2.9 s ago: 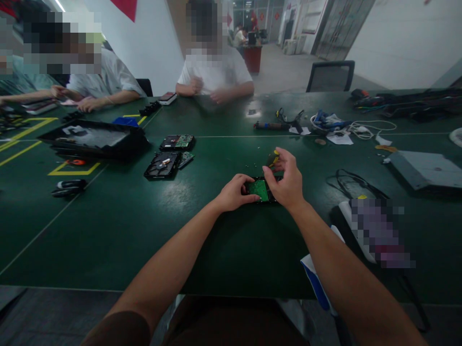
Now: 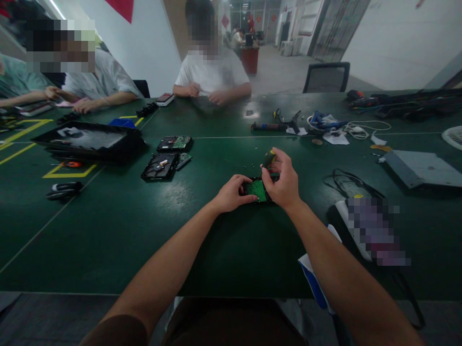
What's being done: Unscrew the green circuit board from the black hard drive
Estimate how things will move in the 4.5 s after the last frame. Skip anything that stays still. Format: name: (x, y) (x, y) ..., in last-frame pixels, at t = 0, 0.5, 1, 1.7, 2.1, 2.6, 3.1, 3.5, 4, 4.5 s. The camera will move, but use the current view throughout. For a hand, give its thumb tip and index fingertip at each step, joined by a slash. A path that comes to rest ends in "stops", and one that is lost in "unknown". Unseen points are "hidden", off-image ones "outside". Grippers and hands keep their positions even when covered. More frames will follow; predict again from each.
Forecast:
right hand: (265, 170)/(273, 147) (263, 170)/(273, 147) (264, 170)/(272, 148) (264, 171)/(273, 149) (263, 171)/(273, 147) (262, 171)/(273, 147) (273, 163)/(271, 151) (263, 165)/(264, 157) (281, 153)/(263, 161) (275, 157)/(266, 161)

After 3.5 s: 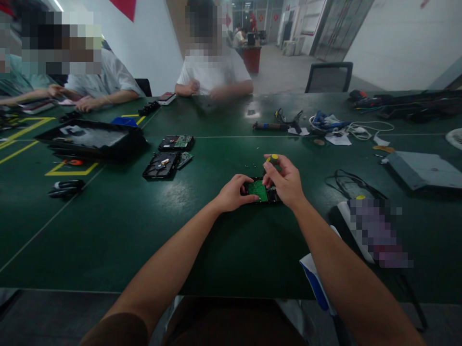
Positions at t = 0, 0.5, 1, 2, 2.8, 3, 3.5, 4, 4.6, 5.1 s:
right hand: (265, 164)/(266, 157) (284, 153)/(265, 161) (277, 157)/(268, 161) (282, 153)/(266, 160) (277, 157)/(266, 162) (277, 158)/(272, 165) (276, 159)/(270, 166) (280, 155)/(266, 161) (284, 153)/(269, 156) (286, 153)/(269, 162)

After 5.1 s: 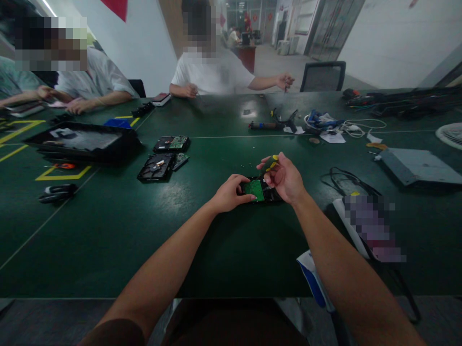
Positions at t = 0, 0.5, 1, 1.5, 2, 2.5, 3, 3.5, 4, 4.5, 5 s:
right hand: (280, 152)/(264, 161) (271, 158)/(267, 164) (272, 156)/(264, 160) (272, 156)/(263, 160) (276, 153)/(262, 159) (277, 152)/(263, 159) (275, 154)/(266, 164) (272, 156)/(266, 164) (271, 157)/(263, 164) (277, 152)/(260, 160) (273, 155)/(263, 160)

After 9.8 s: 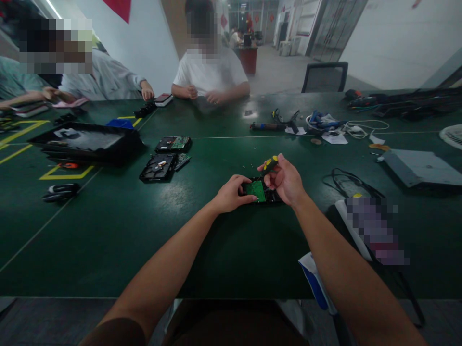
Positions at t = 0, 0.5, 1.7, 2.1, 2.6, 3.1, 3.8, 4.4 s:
yellow and black screwdriver: (269, 167) (269, 167) (268, 168) (268, 168) (268, 169) (267, 168) (290, 168) (276, 177)
left hand: (256, 199)/(252, 182) (256, 199)/(252, 182) (256, 199)/(252, 182) (256, 199)/(252, 182) (256, 199)/(252, 182) (256, 200)/(252, 182) (256, 197)/(253, 181) (260, 210)/(254, 177)
right hand: (280, 154)/(267, 163) (281, 153)/(267, 163) (277, 155)/(270, 164) (275, 157)/(267, 164) (277, 155)/(262, 161) (277, 155)/(263, 163) (294, 149)/(287, 151) (269, 175)/(269, 175)

